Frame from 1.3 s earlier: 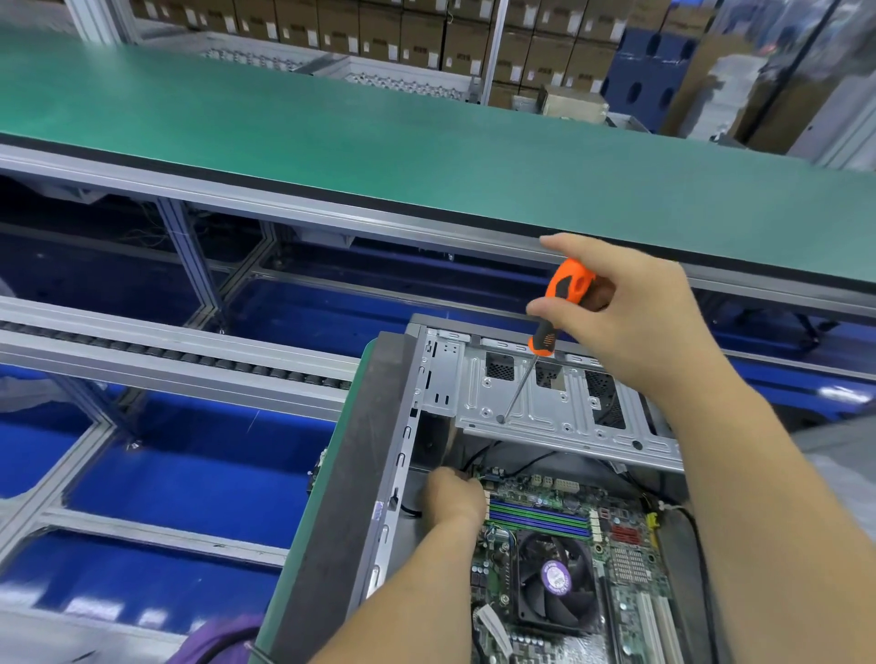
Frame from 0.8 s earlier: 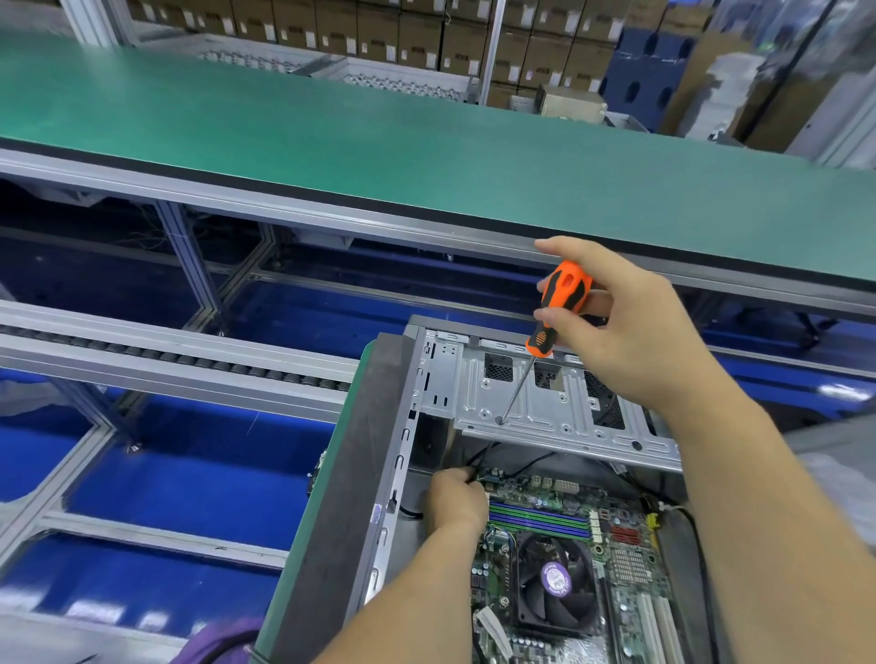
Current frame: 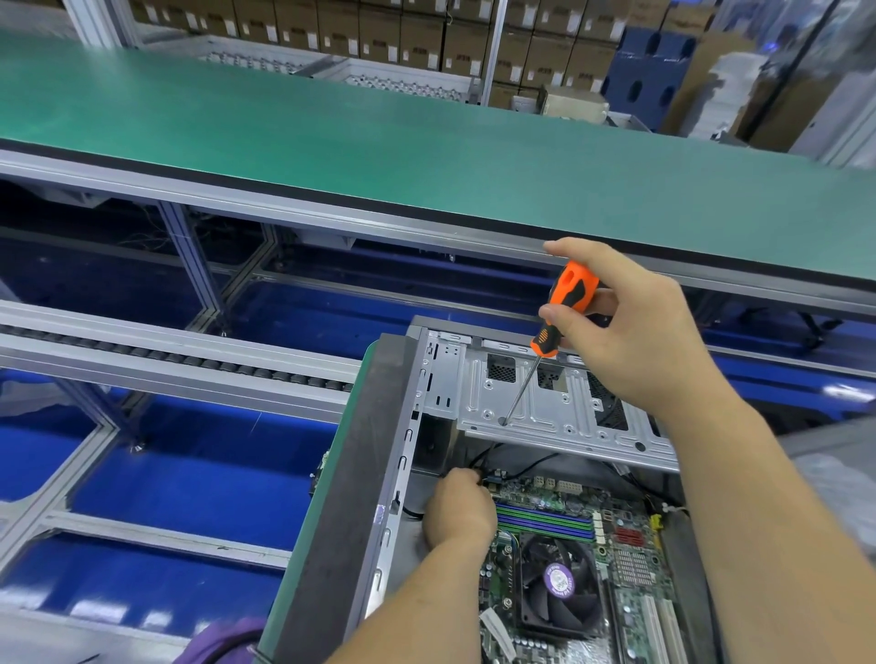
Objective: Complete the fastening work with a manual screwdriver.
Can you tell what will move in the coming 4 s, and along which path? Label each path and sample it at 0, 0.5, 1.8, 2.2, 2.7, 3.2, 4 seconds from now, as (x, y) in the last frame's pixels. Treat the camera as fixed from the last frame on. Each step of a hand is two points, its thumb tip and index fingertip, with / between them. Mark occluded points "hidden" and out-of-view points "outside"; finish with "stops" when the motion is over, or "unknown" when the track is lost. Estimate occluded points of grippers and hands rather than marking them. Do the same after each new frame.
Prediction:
orange and black screwdriver: (552, 337) (580, 320) (871, 472) (784, 556) (731, 592) (716, 663) outside
left hand: (468, 490)/(477, 483) (464, 491)/(478, 505) (868, 433)/(875, 463) (773, 485)/(774, 505) (686, 510)/(683, 518) (678, 533)/(672, 535) (671, 535)/(662, 541)
right hand: (543, 310)/(543, 248) (578, 285)/(597, 210) (832, 481)/(852, 510) (761, 562)/(786, 577) (714, 590)/(718, 584) (699, 660)/(706, 657) (698, 654)/(700, 660)

